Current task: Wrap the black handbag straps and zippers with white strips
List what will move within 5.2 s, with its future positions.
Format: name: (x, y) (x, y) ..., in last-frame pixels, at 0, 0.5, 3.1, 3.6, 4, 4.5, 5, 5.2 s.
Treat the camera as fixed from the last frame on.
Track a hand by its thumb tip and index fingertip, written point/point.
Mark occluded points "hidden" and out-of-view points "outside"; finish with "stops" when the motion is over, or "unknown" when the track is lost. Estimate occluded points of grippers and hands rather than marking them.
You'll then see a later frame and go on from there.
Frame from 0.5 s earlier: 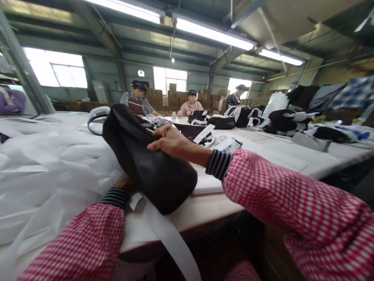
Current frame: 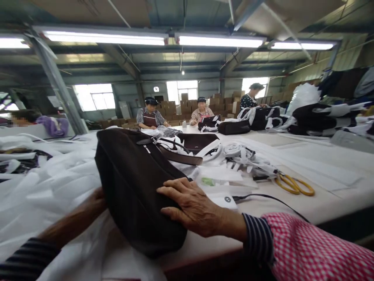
black handbag with white-wrapped straps: (140, 191) (150, 191) (161, 192) (157, 198) (157, 205) (159, 189) (148, 191) (142, 196)
left hand: (117, 184)/(114, 184) (130, 164)/(122, 166) unknown
right hand: (159, 214)/(155, 192) (171, 175)/(174, 172) (207, 168)/(202, 169) (195, 195)/(192, 200) (192, 195)/(192, 200) (206, 179)/(201, 174) (198, 177)/(204, 179) (180, 173)/(191, 178)

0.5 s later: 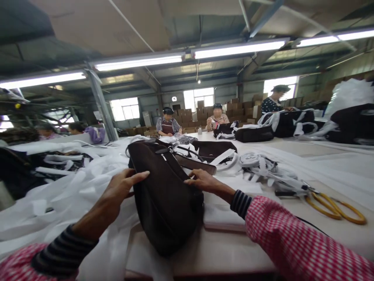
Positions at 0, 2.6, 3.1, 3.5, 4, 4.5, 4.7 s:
black handbag with white-wrapped straps: (165, 195) (174, 197) (171, 203) (170, 209) (173, 194) (163, 195) (158, 199)
right hand: (184, 182)/(188, 179) (219, 177)/(215, 178) (208, 204)/(204, 209) (204, 204)/(204, 209) (219, 189)/(215, 183) (209, 186)/(216, 188) (192, 180)/(203, 187)

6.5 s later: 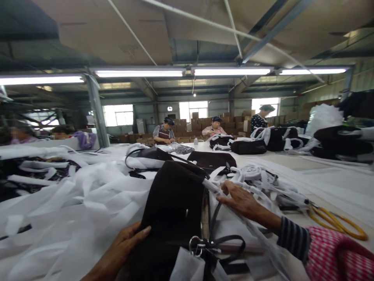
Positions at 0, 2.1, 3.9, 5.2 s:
black handbag with white-wrapped straps: (172, 215) (205, 226) (204, 218) (199, 240)
left hand: (152, 226)/(158, 222) (182, 218)/(184, 210) (191, 203)/(200, 207) unknown
right hand: (218, 196)/(223, 195) (268, 236)/(251, 217) (217, 213)/(216, 215) (240, 250)/outside

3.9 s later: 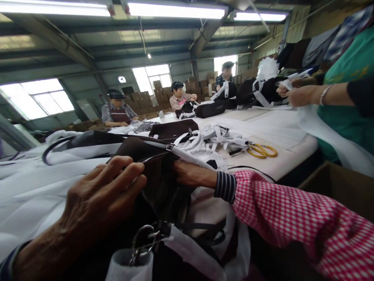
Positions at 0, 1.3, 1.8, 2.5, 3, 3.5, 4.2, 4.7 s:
black handbag with white-wrapped straps: (143, 195) (140, 218) (98, 223) (75, 168) (46, 182) stops
black handbag with buckled strap: (91, 143) (91, 143) (91, 143) (86, 143) (89, 146) (106, 129) (85, 90) outside
right hand: (178, 178)/(176, 180) (187, 206)/(193, 229) unknown

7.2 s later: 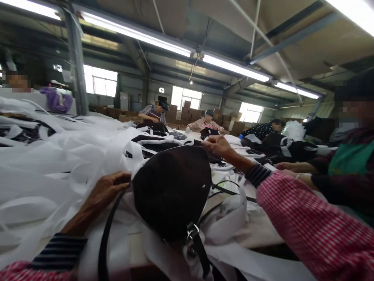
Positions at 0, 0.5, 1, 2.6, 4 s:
black handbag with buckled strap: (172, 190) (175, 187) (168, 182) (157, 180) (145, 186)
left hand: (136, 181)/(136, 181) (171, 163)/(162, 152) unknown
right hand: (200, 143)/(205, 148) (206, 181)/(209, 183) (194, 155)/(200, 147) (183, 179)/(183, 177) (178, 177)/(177, 181)

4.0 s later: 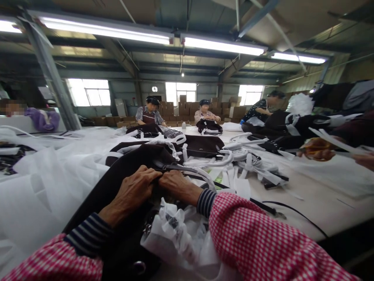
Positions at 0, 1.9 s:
black handbag with buckled strap: (120, 203) (127, 182)
left hand: (153, 182)/(163, 178) (161, 188)/(168, 191)
right hand: (164, 183)/(164, 187) (225, 176)/(223, 178)

